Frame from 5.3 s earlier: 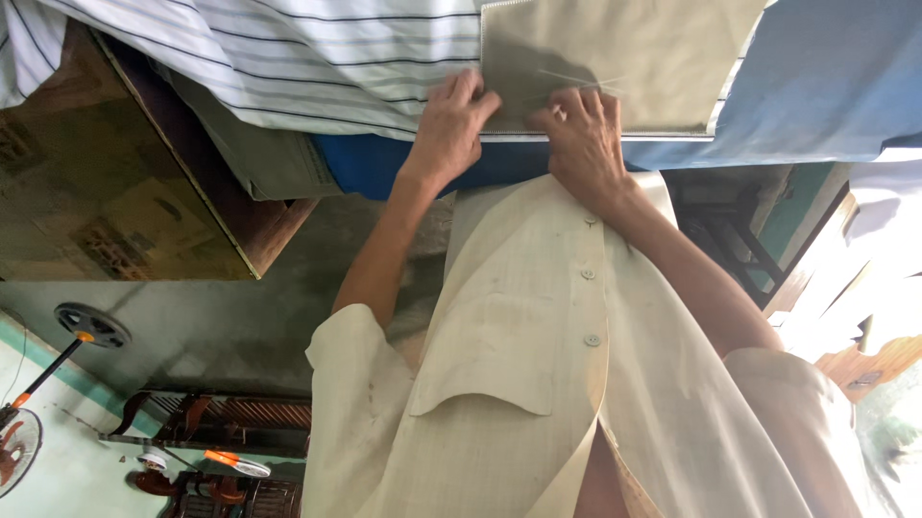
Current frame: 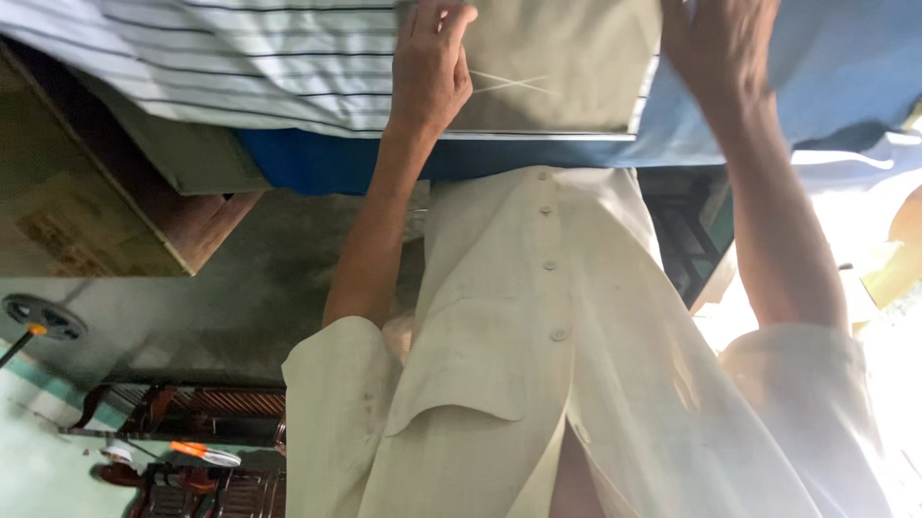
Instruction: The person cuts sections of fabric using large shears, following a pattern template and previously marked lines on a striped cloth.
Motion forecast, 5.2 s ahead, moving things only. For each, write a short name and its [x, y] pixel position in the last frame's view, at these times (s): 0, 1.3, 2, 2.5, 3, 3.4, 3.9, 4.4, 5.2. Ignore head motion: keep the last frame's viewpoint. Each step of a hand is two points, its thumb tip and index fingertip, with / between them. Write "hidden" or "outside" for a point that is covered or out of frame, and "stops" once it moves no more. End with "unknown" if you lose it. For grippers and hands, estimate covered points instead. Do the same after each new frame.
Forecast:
large metal shears: hidden outside outside outside [481, 74] [392, 132] [385, 224] [398, 192] [399, 182]
beige fabric pattern piece: [555, 60] [532, 47] [532, 47] [532, 47] [532, 47] [532, 47] [532, 47] [532, 47] [544, 39]
left hand: [447, 43]/[472, 22] [381, 19]/outside unknown

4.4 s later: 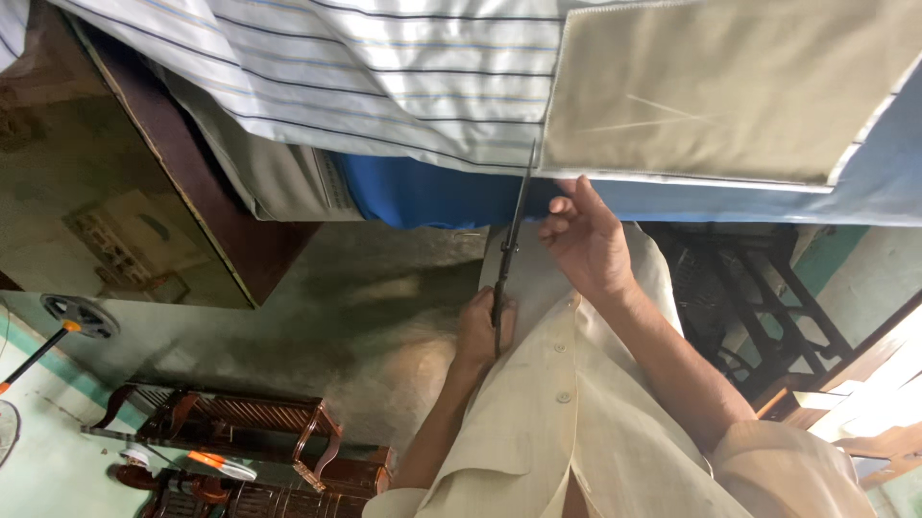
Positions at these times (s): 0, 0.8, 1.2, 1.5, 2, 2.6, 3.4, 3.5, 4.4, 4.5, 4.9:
large metal shears: [509, 248] [512, 236] [513, 231] [516, 219] [518, 201] [520, 178] [439, 143] [420, 148] [394, 117] [392, 95] [405, 28]
beige fabric pattern piece: [713, 89] [722, 91] [725, 92] [726, 95] [725, 96] [726, 100] [732, 99] [730, 89] [718, 102] [719, 100] [724, 88]
left hand: [508, 302]/[507, 310] [512, 294]/[513, 299] [516, 288]/[514, 302] [518, 270]/[519, 285] [522, 254]/[523, 272] [526, 237]/[524, 264] [413, 208]/[393, 223] [395, 198]/[381, 209] [359, 175]/[331, 189] [351, 148]/[319, 159] [350, 49]/[325, 55]
right hand: [588, 182]/[557, 177] [554, 180]/[549, 187] [552, 182]/[547, 193] [552, 181]/[549, 198] [549, 187]/[545, 200] [547, 189]/[541, 198] [547, 188]/[541, 206] [545, 188]/[542, 197] [538, 197]/[533, 192] stops

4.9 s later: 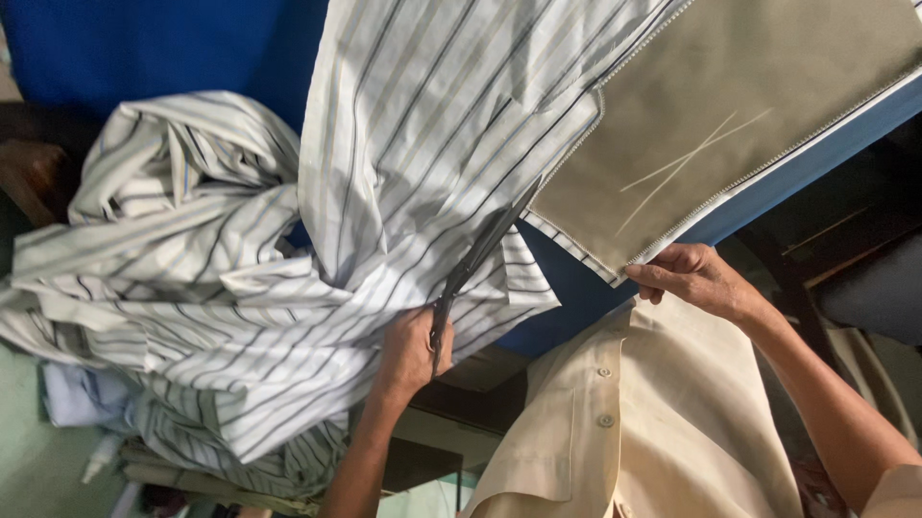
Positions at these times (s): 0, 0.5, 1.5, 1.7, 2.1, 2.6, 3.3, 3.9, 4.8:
large metal shears: [461, 273] [463, 264] [485, 249] [489, 245] [488, 247] [489, 247] [494, 246] [492, 247] [600, 237]
beige fabric pattern piece: [706, 108] [710, 105] [744, 87] [763, 55] stops
left hand: [448, 320]/[441, 334] [438, 317]/[426, 337] [475, 292]/[467, 313] [480, 290]/[469, 305] [479, 292]/[469, 310] [482, 291]/[472, 308] [486, 291]/[476, 310] [486, 290]/[474, 315] [625, 291]/[630, 325]
right hand: [639, 274]/[631, 271] [626, 274]/[635, 296] [630, 273]/[626, 284] [634, 274]/[643, 308] [665, 162]/[660, 139] [659, 62]/[626, 57] [638, 33]/[628, 39] [633, 52]/[630, 62] [643, 65]/[643, 54]

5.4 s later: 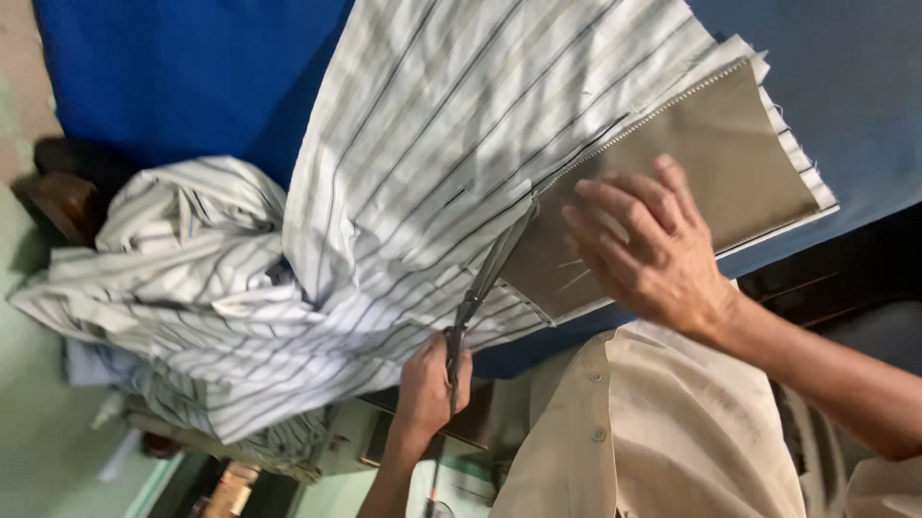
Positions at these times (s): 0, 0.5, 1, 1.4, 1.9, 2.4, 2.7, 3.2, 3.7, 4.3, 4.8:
large metal shears: [471, 299] [443, 258] [445, 257] [449, 255] [457, 243] [463, 235] [476, 227] [494, 216] [513, 200] [526, 191] [472, 241]
left hand: [465, 351]/[456, 355] [414, 300]/[407, 307] [421, 298]/[414, 302] [422, 298]/[409, 314] [429, 289]/[415, 308] [437, 282]/[427, 295] [449, 269]/[438, 287] [473, 256]/[459, 274] [489, 244]/[475, 265] [504, 235]/[494, 249] [480, 303]/[464, 327]
right hand: [572, 233]/[569, 209] [556, 250]/[549, 226] [559, 238]/[554, 226] [556, 239]/[554, 224] [556, 242]/[554, 224] [563, 240]/[556, 224] [565, 242]/[556, 225] [565, 243]/[557, 224] [572, 248]/[557, 224] [577, 250]/[557, 224] [578, 282]/[587, 236]

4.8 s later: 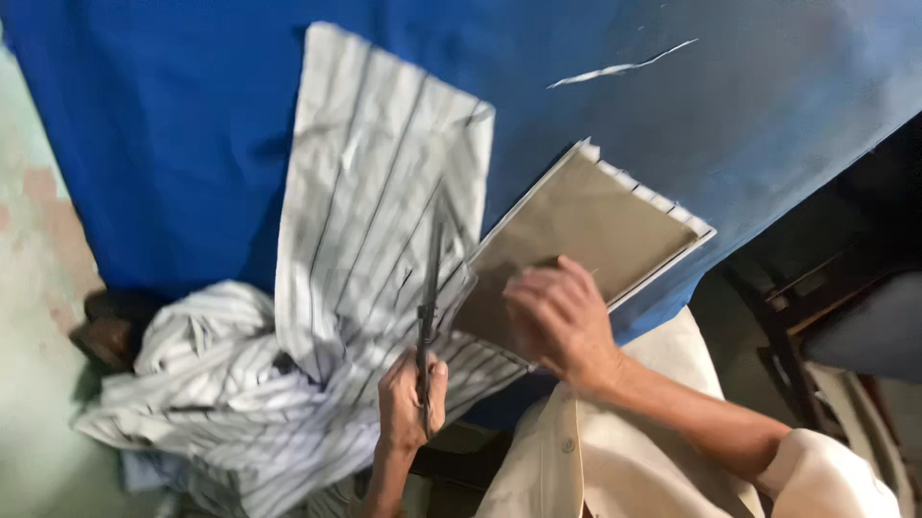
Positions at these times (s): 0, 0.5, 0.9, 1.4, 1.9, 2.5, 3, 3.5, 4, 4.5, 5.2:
large metal shears: [426, 312] [416, 408] [427, 426] [505, 413] [531, 389] [513, 431] [474, 445] [477, 415] [485, 428] [505, 436] [505, 417]
white striped cloth: [331, 367] [334, 382] [333, 394] [360, 382] [345, 436] [342, 433] [323, 462] [307, 489] stops
left hand: [440, 365]/[433, 387] [441, 450]/[445, 476] [455, 467]/[463, 485] [551, 461]/[547, 480] [577, 444]/[597, 421] [555, 456]/[575, 464] [510, 473]/[533, 478] [497, 453]/[505, 459] [498, 457]/[503, 464] [516, 466]/[515, 472] [495, 452]/[492, 461]
right hand: [512, 334]/[508, 295] [437, 191]/[482, 172] [460, 199]/[504, 160] [433, 304]/[427, 303] [417, 381]/[429, 359] [404, 220]/[362, 141] unknown

